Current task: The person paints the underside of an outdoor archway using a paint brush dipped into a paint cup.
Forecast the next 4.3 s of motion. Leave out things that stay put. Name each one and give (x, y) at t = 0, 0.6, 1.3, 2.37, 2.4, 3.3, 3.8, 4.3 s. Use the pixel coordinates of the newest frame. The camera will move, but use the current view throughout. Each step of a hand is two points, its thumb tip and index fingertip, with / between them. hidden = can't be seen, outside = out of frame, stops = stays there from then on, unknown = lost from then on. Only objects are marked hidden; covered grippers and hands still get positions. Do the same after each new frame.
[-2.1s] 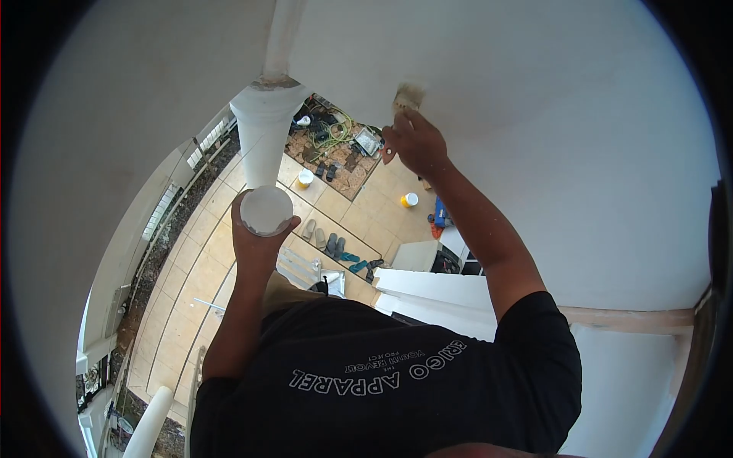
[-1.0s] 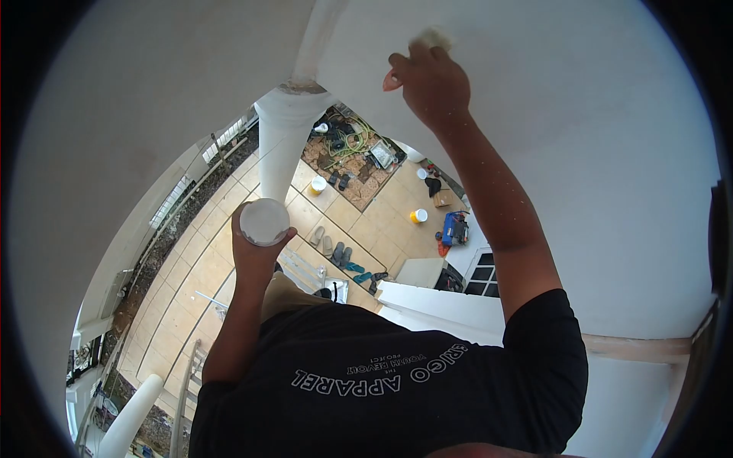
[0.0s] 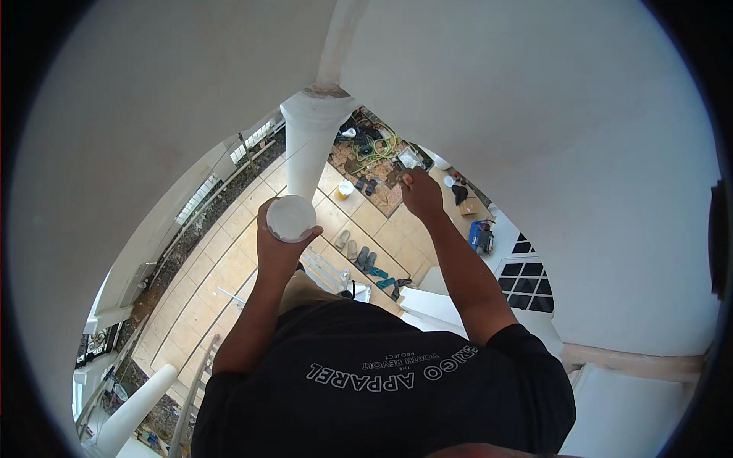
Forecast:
white plastic paint cup: (291, 219) (388, 231) (397, 242) (394, 226) (392, 227) (362, 201) (351, 195) (346, 199)
paint brush with orange-tipped handle: (409, 174) (474, 225) (456, 243) (503, 209) (508, 209) hidden hidden (599, 88)
left hand: (322, 230)/(283, 201) (411, 256)/(386, 205) (419, 266)/(397, 217) (420, 256)/(395, 204) (417, 256)/(392, 206) (385, 227)/(360, 182) (377, 219)/(349, 175) (371, 223)/(347, 179)
right hand: (401, 181)/(404, 178) (482, 218)/(491, 211) (456, 239)/(466, 233) (527, 213)/(519, 208) (528, 213)/(521, 207) unknown

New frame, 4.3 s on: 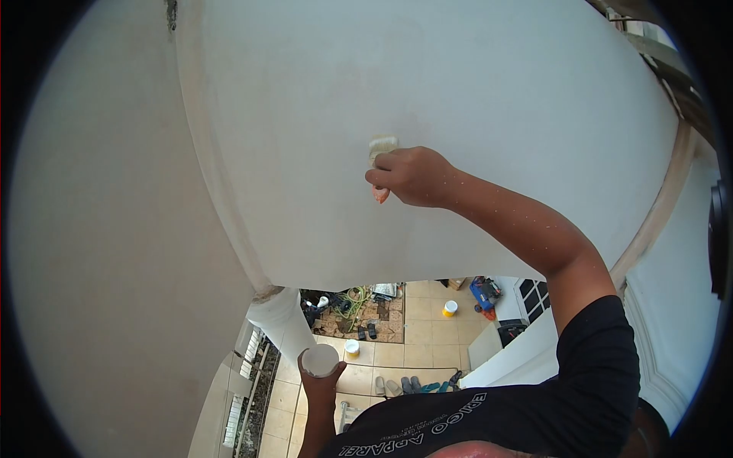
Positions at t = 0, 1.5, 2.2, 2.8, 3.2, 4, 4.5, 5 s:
white plastic paint cup: (320, 361) (324, 368) (330, 362) (335, 358) (338, 359) (341, 359) stops
paint brush with orange-tipped handle: (381, 164) (365, 50) (363, 256) (345, 328) (346, 334) (384, 321) (394, 323) (399, 317)
left hand: (345, 365)/(312, 348) (349, 371)/(315, 357) (359, 365)/(316, 349) (366, 360)/(322, 345) (368, 360)/(326, 345) (369, 362)/(326, 345) (374, 364)/(333, 344) (375, 366)/(331, 346)
right hand: (384, 180)/(382, 179) (362, 48)/(363, 45) (360, 259)/(362, 242) (340, 329)/(344, 311) (340, 337)/(344, 319) (394, 303)/(390, 296) (404, 312)/(400, 307) (411, 303)/(406, 298)

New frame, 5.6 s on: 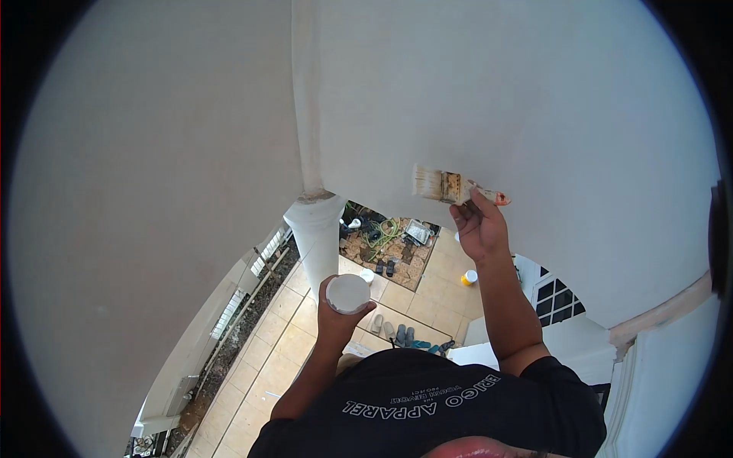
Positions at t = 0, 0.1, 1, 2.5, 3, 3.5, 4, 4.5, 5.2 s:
white plastic paint cup: (348, 294) (341, 295) (303, 296) (344, 291) (338, 286) (320, 294) (296, 304) (282, 300) (288, 298)
paint brush with orange-tipped handle: (458, 189) (453, 155) (365, 14) (365, 261) (391, 245) (388, 206) (337, 64) (349, 59) (365, 54)
left hand: (376, 307)/(343, 277) (369, 306)/(334, 277) (330, 302)/(294, 281) (370, 298)/(331, 274) (366, 296)/(325, 269) (350, 303)/(312, 277) (325, 309)/(289, 290) (308, 302)/(274, 288) (312, 301)/(280, 287)
right hand: (475, 189)/(467, 184) (468, 154)/(461, 146) (368, 17)/(379, 13) (360, 263)/(362, 246) (398, 232)/(398, 223) (400, 199)/(397, 200) (347, 69)/(338, 65) outside (375, 65)/(364, 61)

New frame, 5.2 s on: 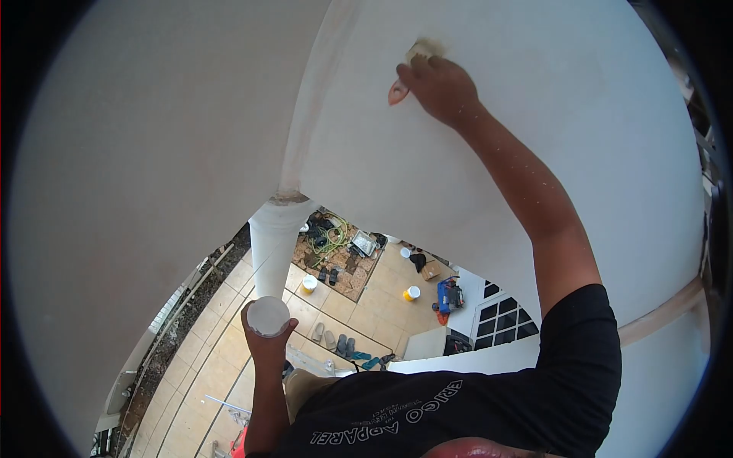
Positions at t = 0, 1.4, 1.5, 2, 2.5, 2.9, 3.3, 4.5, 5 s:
white plastic paint cup: (268, 316) (318, 303) (318, 302) (305, 310) (282, 317) (267, 316) (270, 310) (293, 313) (295, 329)
paint brush with orange-tipped handle: (412, 66) (365, 267) (375, 258) (394, 217) (359, 175) (370, 159) (383, 140) (485, 16) (484, 79)
left hand: (297, 321)/(258, 302) (345, 310)/(299, 286) (346, 311)/(301, 288) (338, 317)/(292, 293) (312, 323)/(270, 303) (296, 318)/(253, 303) (298, 314)/(258, 295) (321, 320)/(281, 298) (323, 335)/(284, 314)
right hand: (418, 81)/(410, 74) (362, 262)/(365, 250) (374, 254)/(378, 241) (411, 210)/(405, 210) (363, 185)/(355, 180) (428, 10)/(431, 11) (392, 142)/(382, 137) (494, 15)/(486, 10) (488, 82)/(485, 75)

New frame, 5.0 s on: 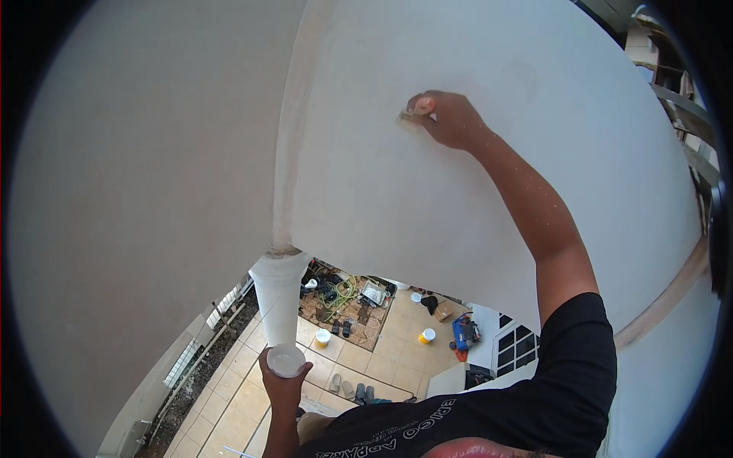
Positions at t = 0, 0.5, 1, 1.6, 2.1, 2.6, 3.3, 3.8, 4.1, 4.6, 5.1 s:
white plastic paint cup: (285, 361) (308, 363) (313, 362) (327, 345) (325, 343) (310, 336) (278, 345) (262, 348) (269, 345) (265, 347) (272, 347)
paint brush with orange-tipped handle: (417, 112) (444, 150) (434, 212) (362, 316) (360, 309) (367, 297) (324, 116) (316, 181) (314, 212) (340, 223) (375, 139)
left hand: (312, 366)/(275, 348) (335, 369)/(298, 350) (340, 371)/(304, 347) (351, 354)/(310, 330) (349, 351)/(309, 330) (337, 345)/(297, 321) (304, 350)/(267, 333) (286, 350)/(250, 336) (293, 348)/(257, 335) (289, 349)/(255, 335) (297, 352)/(262, 336)
right hand: (421, 114)/(417, 108) (453, 149)/(446, 147) (437, 215)/(432, 210) (357, 318)/(360, 305) (362, 303)/(365, 292) (377, 284)/(373, 283) (328, 119)/(326, 116) (324, 31)/(330, 26) (320, 202)/(315, 198) (345, 230)/(342, 227) (388, 146)/(373, 146)

